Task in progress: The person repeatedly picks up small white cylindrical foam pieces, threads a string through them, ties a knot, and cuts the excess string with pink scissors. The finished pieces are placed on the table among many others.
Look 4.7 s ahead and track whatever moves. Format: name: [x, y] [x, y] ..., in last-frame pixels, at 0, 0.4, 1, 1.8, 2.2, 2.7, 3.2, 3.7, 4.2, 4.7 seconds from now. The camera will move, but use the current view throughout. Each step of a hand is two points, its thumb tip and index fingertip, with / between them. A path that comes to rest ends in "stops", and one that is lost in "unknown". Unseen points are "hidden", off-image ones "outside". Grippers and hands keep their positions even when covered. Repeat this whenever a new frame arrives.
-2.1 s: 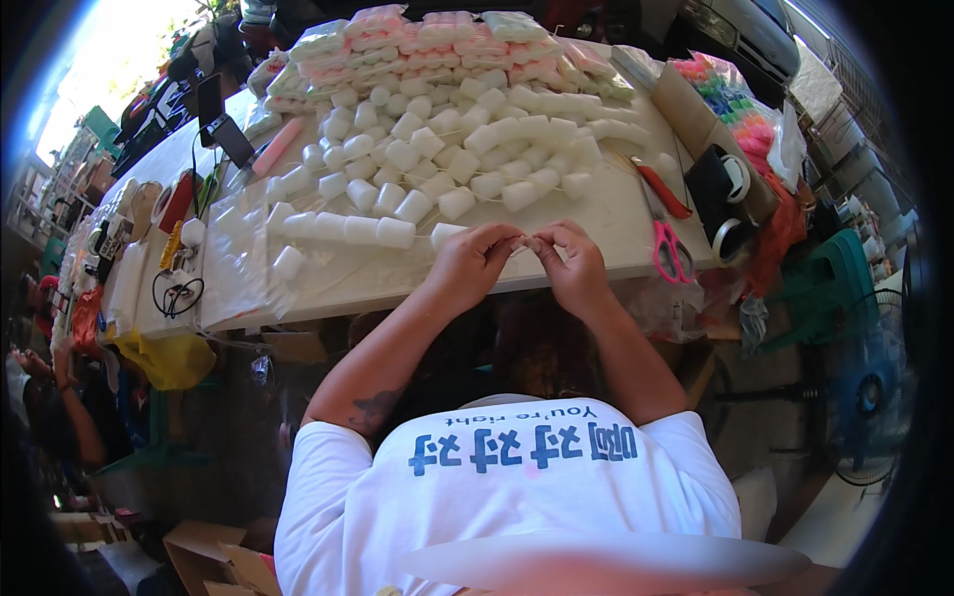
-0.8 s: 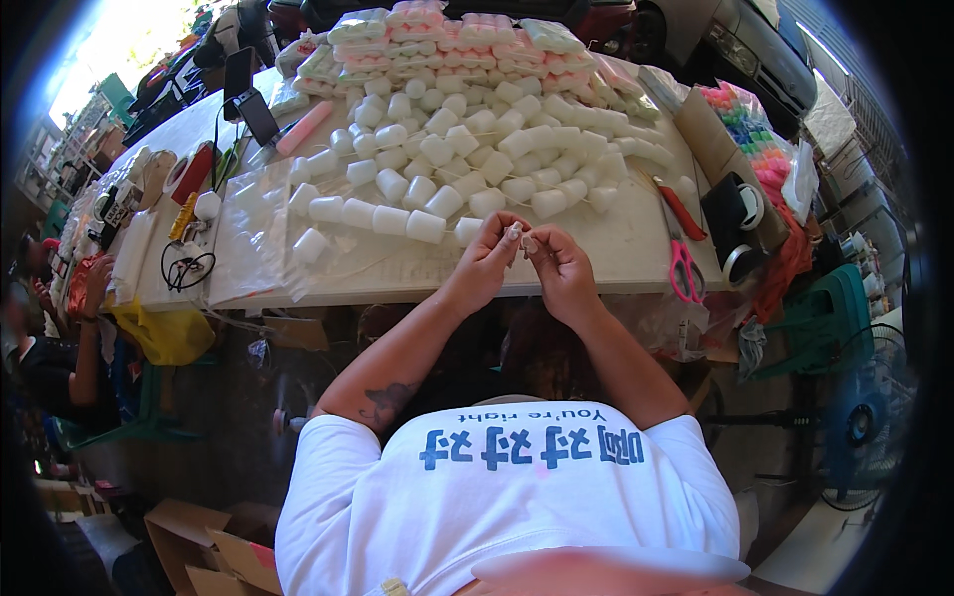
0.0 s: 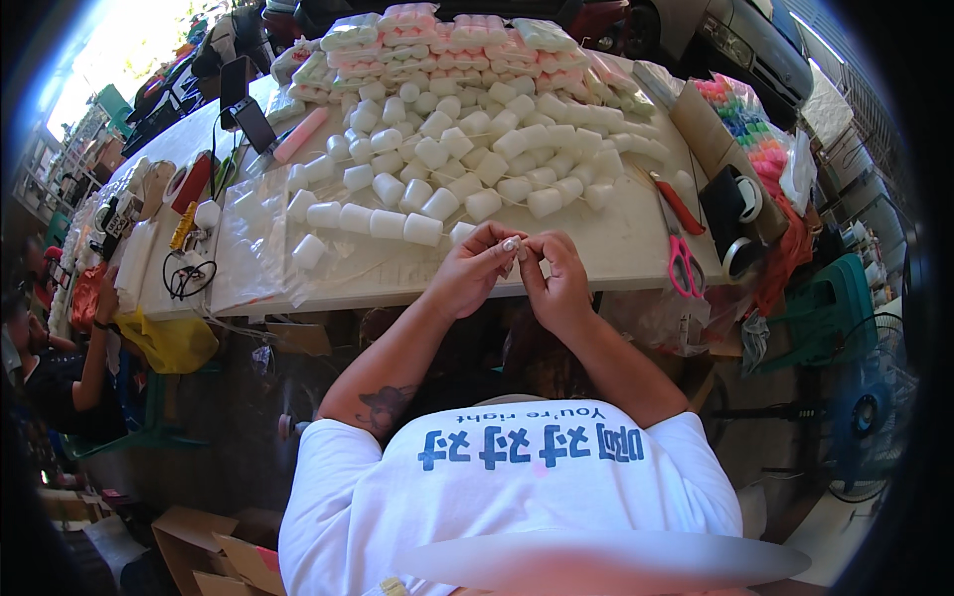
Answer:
left hand: [508, 243]/[518, 238] [510, 244]/[518, 243] [512, 249]/[515, 246] [501, 247]/[495, 248] [494, 239]/[496, 243] [463, 250]/[464, 209] [477, 261]/[479, 225] [518, 235]/[515, 231] [541, 255]/[538, 247] [513, 234]/[511, 228]
right hand: [520, 250]/[525, 248] [533, 253]/[520, 253] [528, 258]/[524, 252] [525, 264]/[528, 256] [539, 246]/[540, 246] [539, 212]/[531, 202] [539, 232]/[548, 219] [535, 244]/[535, 229] [550, 238]/[548, 230] [528, 254]/[519, 250]

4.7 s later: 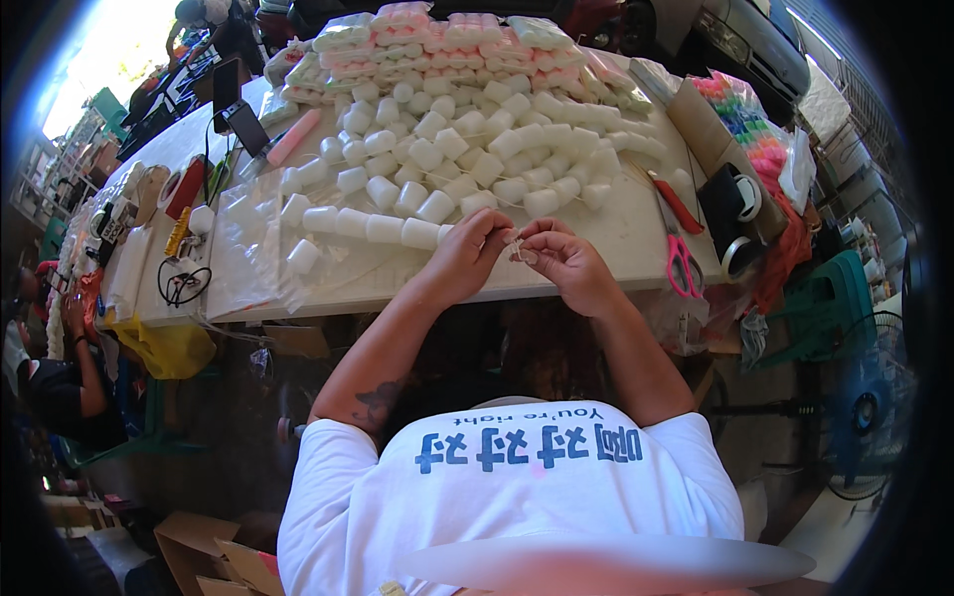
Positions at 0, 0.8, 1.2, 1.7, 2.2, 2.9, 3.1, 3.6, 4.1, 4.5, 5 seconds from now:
string of white foam cylinders: [385, 229] [384, 230] [384, 230] [384, 229] [383, 229] [384, 230] [380, 230] [405, 235] [417, 238] [405, 236] [407, 235]
pink-handled scissors: [677, 250] [677, 250] [677, 250] [677, 250] [677, 250] [677, 250] [677, 250] [677, 250] [672, 247] [674, 248] [599, 262]
left hand: [509, 236]/[508, 230] [506, 229]/[501, 234] [508, 236]/[499, 238] [507, 238]/[498, 241] [502, 238]/[496, 237] [495, 265]/[495, 237] [452, 265]/[466, 216] [505, 241]/[502, 194] [516, 241]/[500, 195] [521, 241]/[499, 205] [524, 234]/[500, 211]
right hand: [525, 257]/[515, 253] [513, 246]/[508, 239] [521, 252]/[506, 244] [515, 252]/[509, 245] [531, 248]/[533, 239] [528, 256]/[532, 251] [538, 247]/[537, 242] [613, 229]/[621, 204] [675, 272]/[687, 252] [668, 277]/[666, 242] [646, 263]/[689, 194]

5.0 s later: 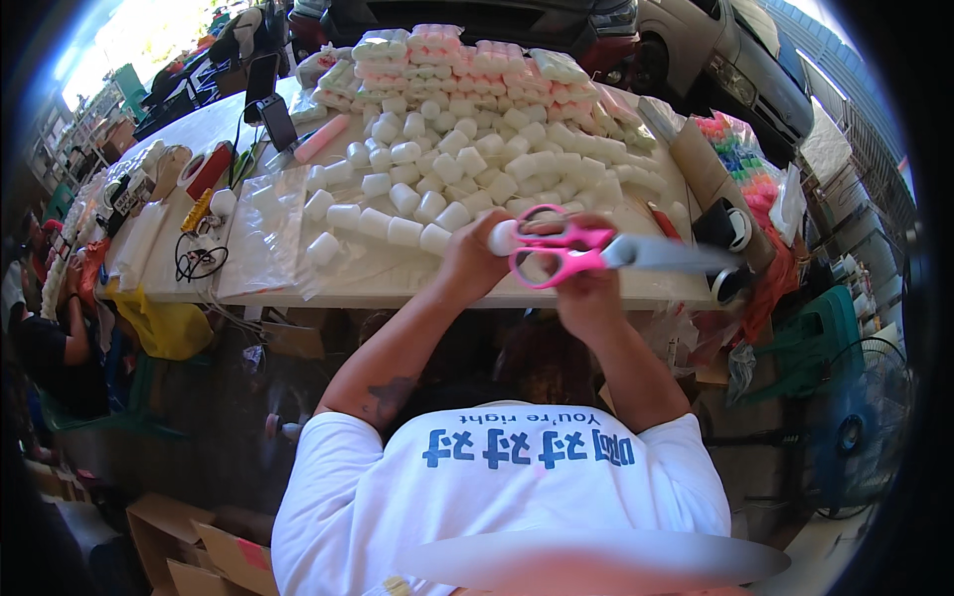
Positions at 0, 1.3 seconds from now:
pink-handled scissors: [604, 250] [559, 349]
left hand: [532, 246]/[513, 224] [499, 269]/[502, 249]
right hand: [641, 261]/[677, 208] [559, 371]/[546, 359]

